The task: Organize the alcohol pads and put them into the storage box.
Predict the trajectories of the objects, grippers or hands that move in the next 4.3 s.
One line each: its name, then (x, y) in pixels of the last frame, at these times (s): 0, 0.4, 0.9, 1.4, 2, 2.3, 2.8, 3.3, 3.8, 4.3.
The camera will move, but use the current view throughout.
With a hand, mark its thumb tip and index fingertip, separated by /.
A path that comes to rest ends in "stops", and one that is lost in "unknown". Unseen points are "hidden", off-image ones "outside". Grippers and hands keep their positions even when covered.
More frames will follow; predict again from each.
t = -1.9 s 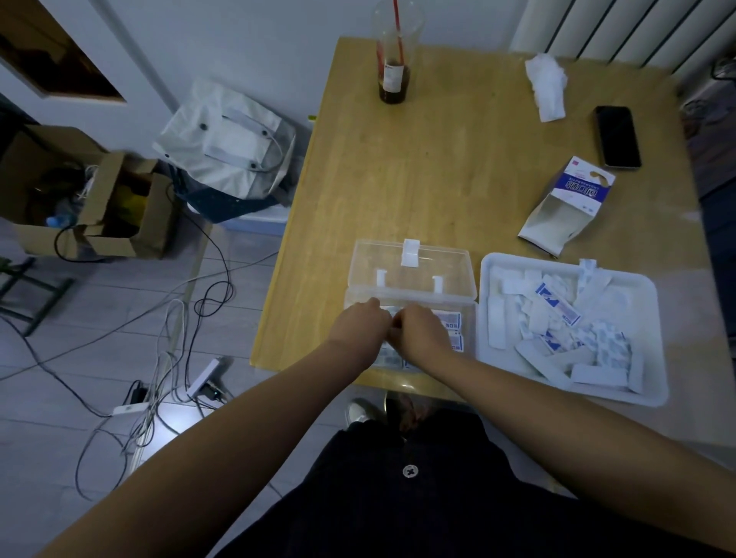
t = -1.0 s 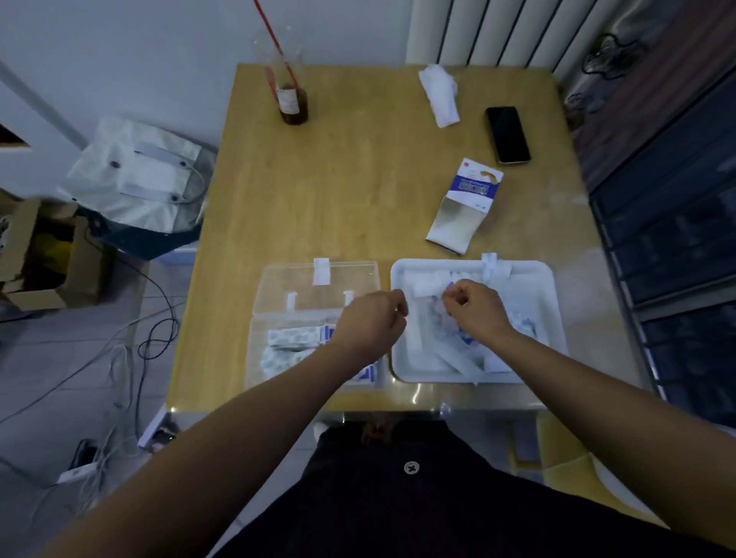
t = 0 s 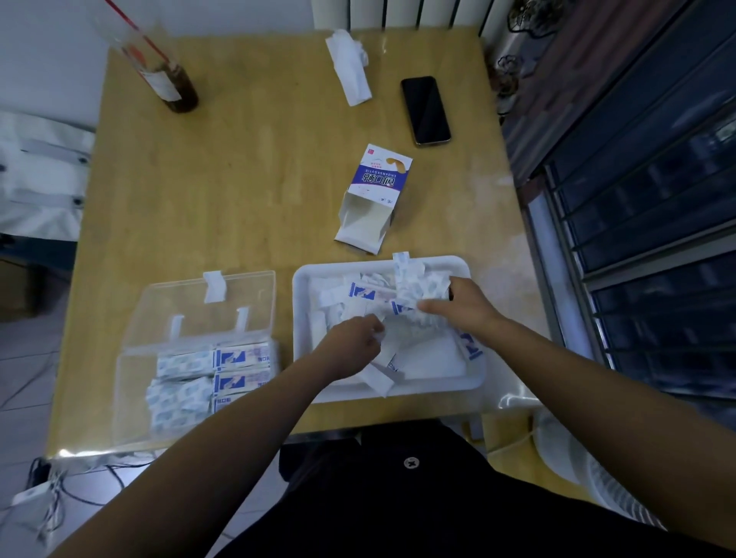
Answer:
bunch of pale blue patterned pads: (421, 293) (411, 297) (426, 292) (393, 312) (387, 309) (390, 309) (385, 306) (371, 314) (330, 309) (265, 325)
left hand: (373, 337)/(378, 329) (386, 308)/(382, 312) (353, 300)/(333, 287) (377, 301)/(371, 317) (389, 303)/(387, 306) (374, 297)/(376, 302) (363, 294)/(365, 308) (353, 303)/(355, 313) (320, 317)/(319, 322) (240, 338)/(247, 340)
right hand: (417, 304)/(422, 295) (404, 307)/(403, 292) (416, 296)/(415, 281) (389, 317)/(371, 305) (392, 322)/(383, 311) (395, 321)/(390, 320) (385, 309)/(384, 306) (378, 323)/(362, 320) (342, 304)/(335, 312) (277, 333)/(285, 327)

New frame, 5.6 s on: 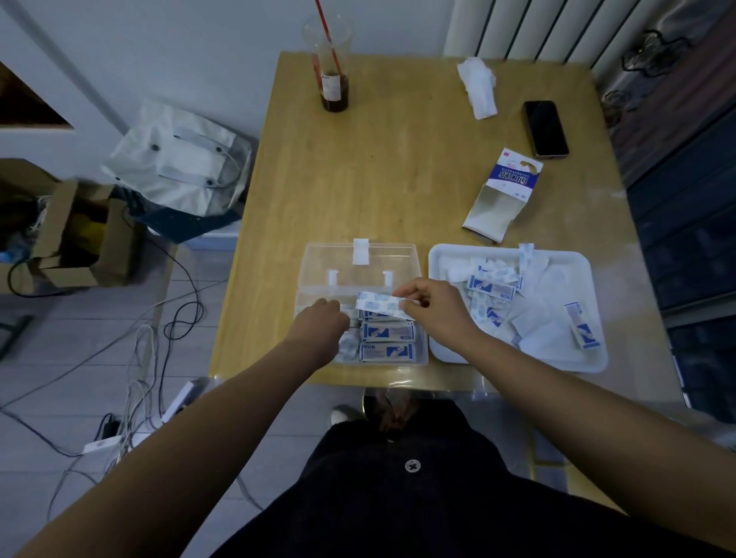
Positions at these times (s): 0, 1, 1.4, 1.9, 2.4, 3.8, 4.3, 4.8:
bunch of pale blue patterned pads: (383, 305) (378, 296) (379, 295) (343, 319) (329, 332) (344, 326) stops
small bunch of pale blue patterned pads: hidden hidden hidden hidden (490, 267) (490, 267) (490, 267) (506, 273)
left hand: (332, 334)/(342, 324) (333, 330)/(334, 316) (335, 331)/(340, 313) (300, 296)/(303, 295) (310, 318)/(324, 311) (450, 278)/(449, 277) (477, 294)/(463, 281) (487, 292)/(470, 280)
right hand: (403, 302)/(395, 297) (396, 295)/(389, 289) (396, 294)/(391, 287) (364, 314)/(357, 311) (346, 333)/(339, 324) (492, 274)/(484, 274) (490, 289)/(494, 286) (535, 296)/(537, 294)

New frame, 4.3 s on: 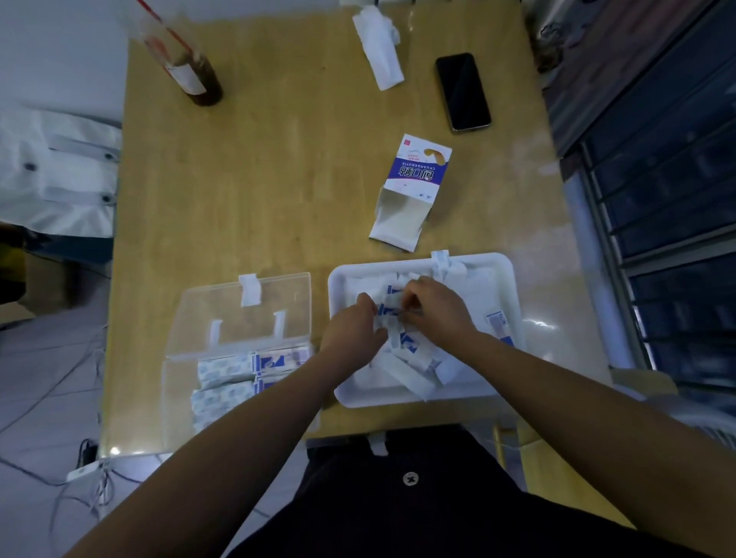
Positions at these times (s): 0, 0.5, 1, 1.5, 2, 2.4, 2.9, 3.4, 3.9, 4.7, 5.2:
small bunch of pale blue patterned pads: (385, 297) (411, 299) (387, 303) (376, 313) (390, 315) (387, 324) (381, 361) stops
stack of blue and white packets: (408, 300) (408, 300) (408, 300) (408, 300) (408, 300) (408, 300) (422, 303) (416, 301) (445, 292) (426, 299) (410, 319)
left hand: (384, 324)/(370, 308) (399, 316)/(380, 303) (386, 311)/(373, 319) (368, 313)/(371, 327) (381, 314)/(391, 320) (400, 324)/(401, 332) (372, 330)/(356, 300) (372, 314)/(373, 288) (374, 298)/(370, 283) (397, 302)/(409, 300) (408, 323)/(406, 321)
right hand: (402, 311)/(407, 307) (453, 312)/(455, 311) (420, 305)/(421, 298) (426, 312)/(424, 310) (398, 321)/(397, 313) (448, 320)/(453, 307) (442, 313)/(446, 311) (428, 313)/(430, 292) (453, 309)/(451, 294) (424, 305)/(423, 297) (419, 322)/(418, 319)

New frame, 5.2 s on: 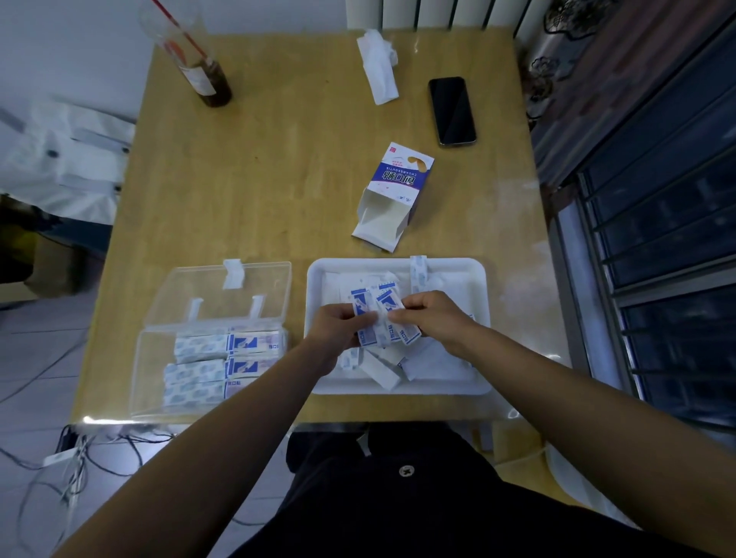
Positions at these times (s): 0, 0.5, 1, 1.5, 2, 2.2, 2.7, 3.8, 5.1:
stack of blue and white packets: (383, 315) (389, 313) (398, 307) (381, 294) (387, 333) (388, 324) (364, 321) (230, 355) (254, 341)
left hand: (377, 315)/(376, 314) (385, 317)/(382, 316) (383, 306)/(400, 311) (387, 300)/(397, 301) (374, 337)/(376, 326) (391, 325)/(382, 324) (341, 309)/(349, 328) (225, 357)/(223, 363) (356, 343)/(345, 301)
right hand: (388, 315)/(387, 313) (394, 314)/(394, 314) (408, 312)/(419, 305) (384, 313)/(395, 322) (398, 333)/(400, 330) (397, 318)/(402, 321) (371, 324)/(373, 324) (235, 352)/(236, 354) (390, 310)/(396, 289)

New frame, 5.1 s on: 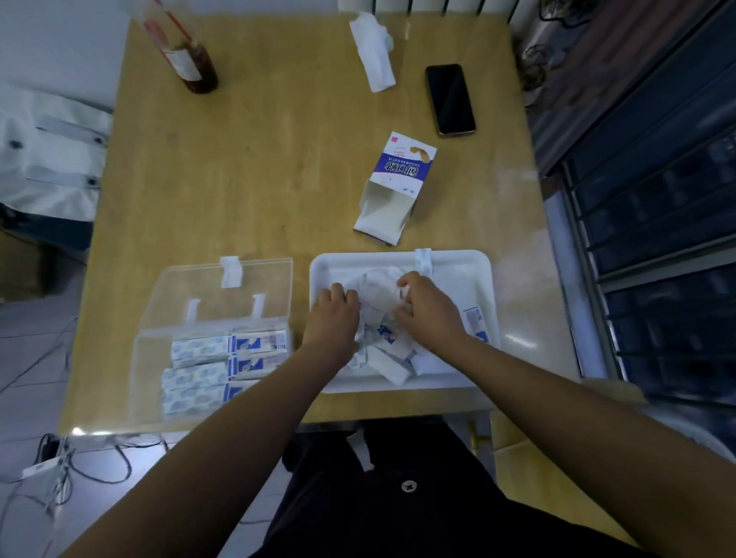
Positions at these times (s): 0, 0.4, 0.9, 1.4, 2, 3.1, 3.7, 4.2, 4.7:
bunch of white-backed blue packets: (382, 292) (374, 292) (397, 273) (387, 286) (380, 295) (385, 305) (383, 302) (390, 314) (385, 282)
left hand: (363, 340)/(350, 297) (363, 331)/(351, 294) (359, 315)/(351, 283) (399, 278)/(390, 280) (363, 284)/(378, 279) (368, 293)/(386, 288) (366, 295)/(374, 277) (384, 317)/(384, 301) (388, 291)/(404, 289)
right hand: (397, 305)/(402, 283) (373, 305)/(392, 280) (393, 273)/(396, 269) (379, 294)/(381, 283) (384, 288)/(385, 286) (387, 288)/(382, 296) (389, 311)/(388, 315) (395, 313)/(400, 309) (391, 293)/(387, 288)

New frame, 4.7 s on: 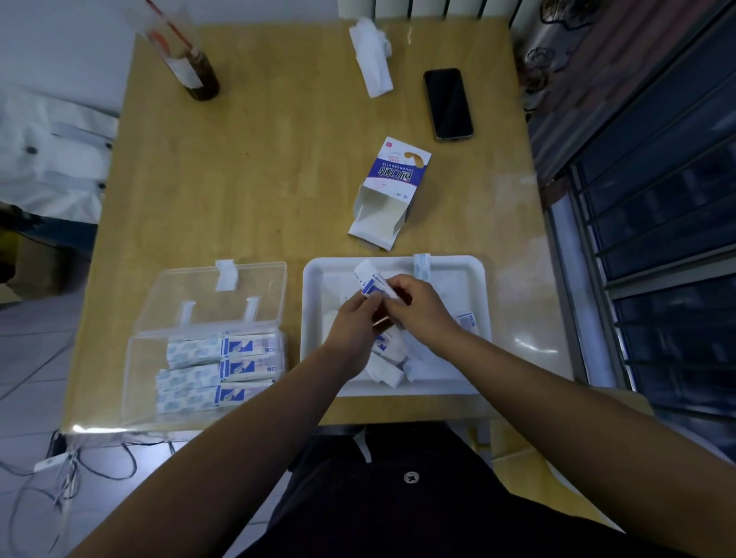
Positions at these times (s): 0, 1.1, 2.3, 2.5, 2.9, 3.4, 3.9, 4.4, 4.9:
bunch of white-backed blue packets: (376, 286) (355, 313) (356, 312) (361, 304) (362, 297) (375, 322) (367, 302) (299, 315) (243, 333)
left hand: (379, 296)/(395, 294) (353, 310)/(366, 309) (355, 318)/(366, 308) (360, 311)/(369, 300) (376, 309)/(373, 310) (368, 328)/(365, 313) (345, 306)/(349, 305) (286, 302)/(283, 327) (228, 339)/(228, 341)
right hand: (382, 298)/(378, 293) (387, 266)/(396, 269) (417, 300)/(418, 298) (382, 303)/(392, 290) (381, 306)/(385, 314) (400, 332)/(399, 324) (364, 306)/(363, 302) (304, 298)/(307, 310) (249, 331)/(245, 332)

